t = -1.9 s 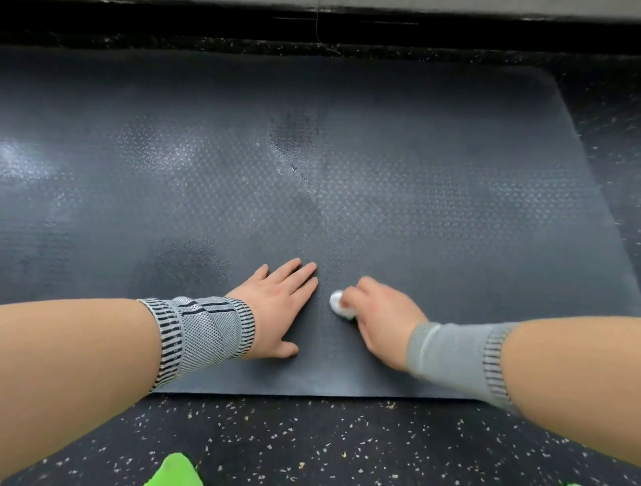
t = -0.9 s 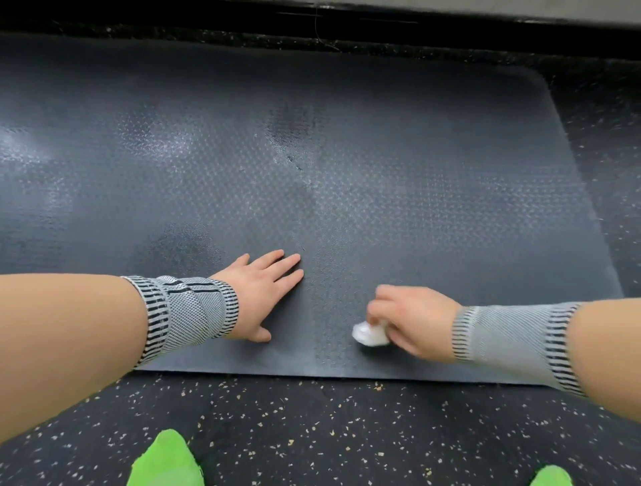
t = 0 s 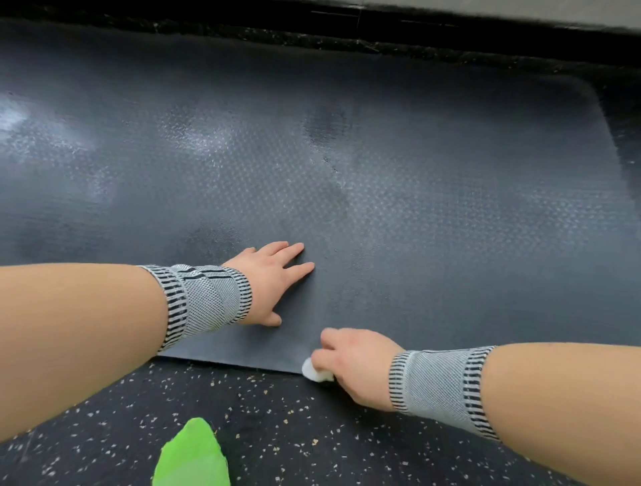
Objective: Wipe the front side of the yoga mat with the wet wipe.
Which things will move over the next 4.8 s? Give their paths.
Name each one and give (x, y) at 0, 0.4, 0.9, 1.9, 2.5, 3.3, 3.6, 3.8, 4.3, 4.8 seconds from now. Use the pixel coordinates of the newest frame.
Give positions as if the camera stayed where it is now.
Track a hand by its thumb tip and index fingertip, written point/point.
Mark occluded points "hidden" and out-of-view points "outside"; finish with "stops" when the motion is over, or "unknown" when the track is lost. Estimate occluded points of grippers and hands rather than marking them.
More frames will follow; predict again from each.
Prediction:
white wet wipe: (316, 371) (349, 255) (351, 242) (318, 300) (328, 274) (365, 142) (334, 203) (357, 138) (348, 124) (347, 113)
left hand: (282, 319)/(313, 256) (282, 313)/(312, 256) (287, 299)/(313, 256) (293, 220)/(297, 183) (307, 183)/(298, 149) (306, 164)/(293, 139) (303, 136)/(281, 110) stops
right hand: (335, 367)/(316, 361) (364, 258)/(358, 248) (367, 237)/(358, 229) (332, 291)/(319, 289) (337, 262)/(327, 261) (374, 138)/(374, 137) (348, 201)/(339, 197) (368, 131)/(364, 128) (359, 116)/(354, 114) (355, 106)/(352, 103)

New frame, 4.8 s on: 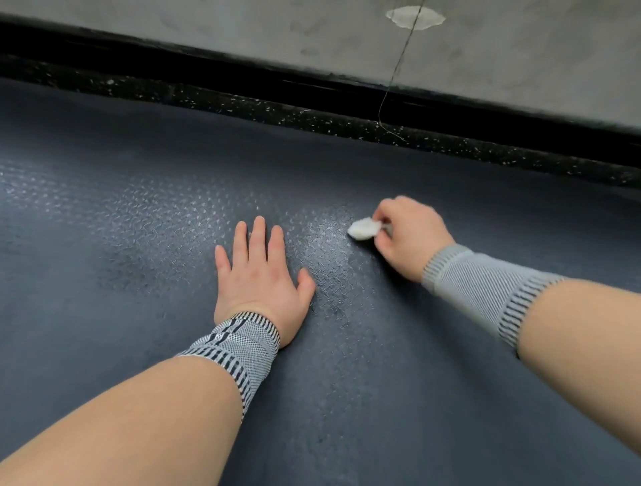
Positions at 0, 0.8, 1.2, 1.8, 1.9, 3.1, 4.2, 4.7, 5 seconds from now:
white wet wipe: (365, 228) (366, 161) (375, 144) (340, 147) (329, 173) (361, 176) (376, 212) (372, 235) (326, 347)
right hand: (377, 223)/(371, 215) (373, 163)/(375, 158) (383, 140)/(391, 141) (341, 147)/(342, 150) (338, 173)/(332, 170) (371, 174)/(367, 165) (387, 211)/(382, 202) (384, 235)/(380, 226) (341, 344)/(330, 329)

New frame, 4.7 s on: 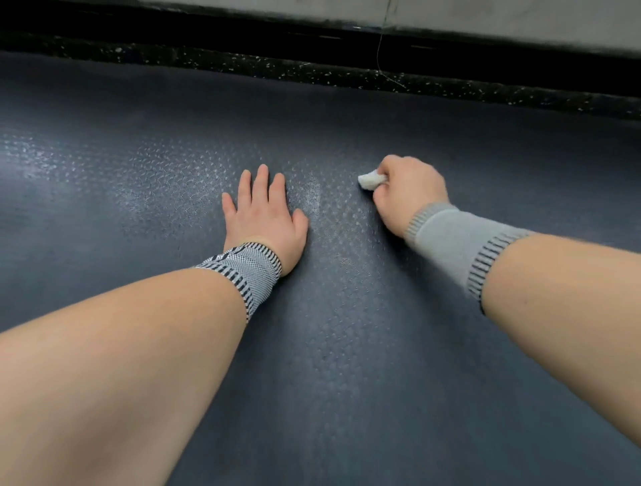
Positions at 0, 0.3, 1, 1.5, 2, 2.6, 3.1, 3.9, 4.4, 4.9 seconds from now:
white wet wipe: (372, 180) (328, 280) (377, 240) (362, 280) (350, 328) (358, 357) (332, 428) outside outside (255, 453)
left hand: (295, 206)/(275, 172) (299, 211)/(275, 169) (277, 307)/(274, 254) (274, 362)/(270, 288) (273, 407)/(276, 324) (252, 479)/(269, 377) outside/(264, 406) outside/(239, 402) outside/(220, 400) (194, 478)/(205, 389)
right hand: (383, 178)/(380, 171) (342, 276)/(331, 265) (391, 242)/(388, 231) (375, 281)/(368, 267) (363, 331)/(358, 314) (372, 364)/(369, 347) (339, 437)/(340, 414) outside outside (268, 457)/(268, 435)

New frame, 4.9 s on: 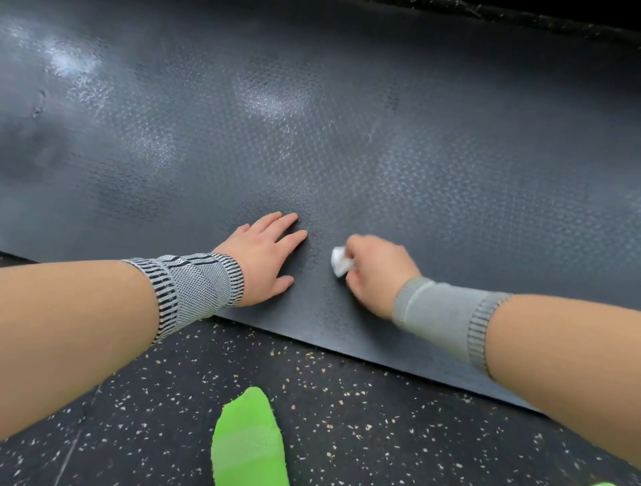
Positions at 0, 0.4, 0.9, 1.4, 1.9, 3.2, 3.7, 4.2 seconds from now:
white wet wipe: (340, 262) (345, 240) (319, 296) (310, 294) (324, 236) (356, 167) (368, 127) (407, 28)
left hand: (295, 276)/(304, 223) (292, 262)/(303, 213) (293, 244)/(301, 196) (299, 229)/(303, 188) (310, 204)/(306, 165) (330, 138)/(316, 105) (329, 85)/(304, 64) (331, 83)/(298, 64)
right hand: (351, 262)/(349, 254) (355, 238)/(354, 232) (328, 289)/(319, 282) (319, 287)/(310, 280) (333, 232)/(328, 226) (365, 164)/(359, 161) (373, 125)/(373, 122) (415, 29)/(411, 24)

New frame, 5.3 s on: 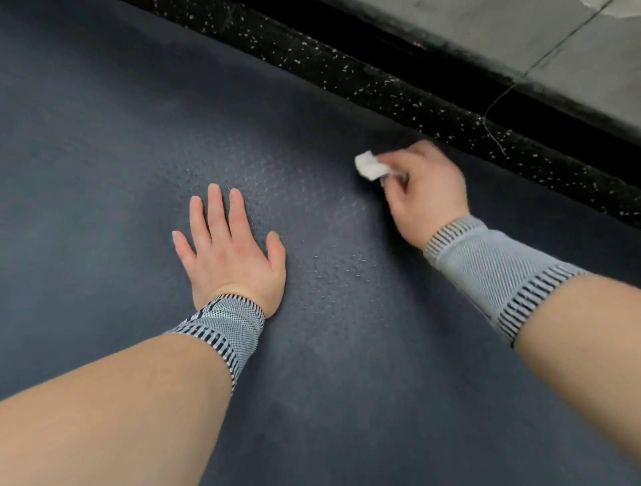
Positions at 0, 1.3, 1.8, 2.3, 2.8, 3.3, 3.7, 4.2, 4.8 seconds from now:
white wet wipe: (372, 166) (332, 211) (326, 237) (329, 313) (325, 242) (311, 213) (331, 138) (307, 141) (279, 190)
right hand: (387, 171)/(372, 157) (350, 217)/(335, 199) (348, 250)/(335, 236) (351, 336)/(337, 322) (344, 255)/(332, 239) (325, 215)/(314, 203) (344, 145)/(336, 130) (321, 147)/(314, 136) (295, 190)/(279, 182)

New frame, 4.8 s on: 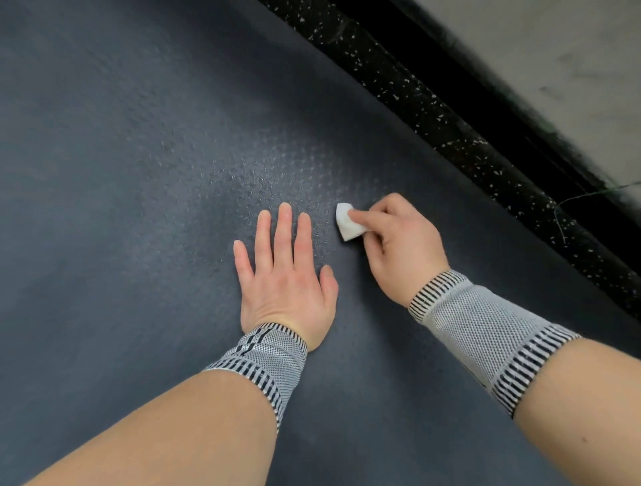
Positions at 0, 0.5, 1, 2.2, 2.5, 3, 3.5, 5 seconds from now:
white wet wipe: (349, 222) (329, 242) (288, 277) (368, 238) (310, 360) (325, 380) (349, 370) (306, 267)
left hand: (322, 267)/(293, 217) (315, 264)/(292, 209) (281, 349)/(204, 291) (293, 388)/(207, 302) (293, 386)/(207, 302) (294, 383)/(207, 298) (293, 383)/(206, 299) (274, 397)/(181, 315)
right hand: (365, 228)/(350, 213) (345, 246)/(327, 234) (306, 277)/(286, 266) (384, 253)/(370, 231) (330, 364)/(310, 359) (350, 381)/(327, 370) (369, 381)/(352, 365) (322, 284)/(311, 269)

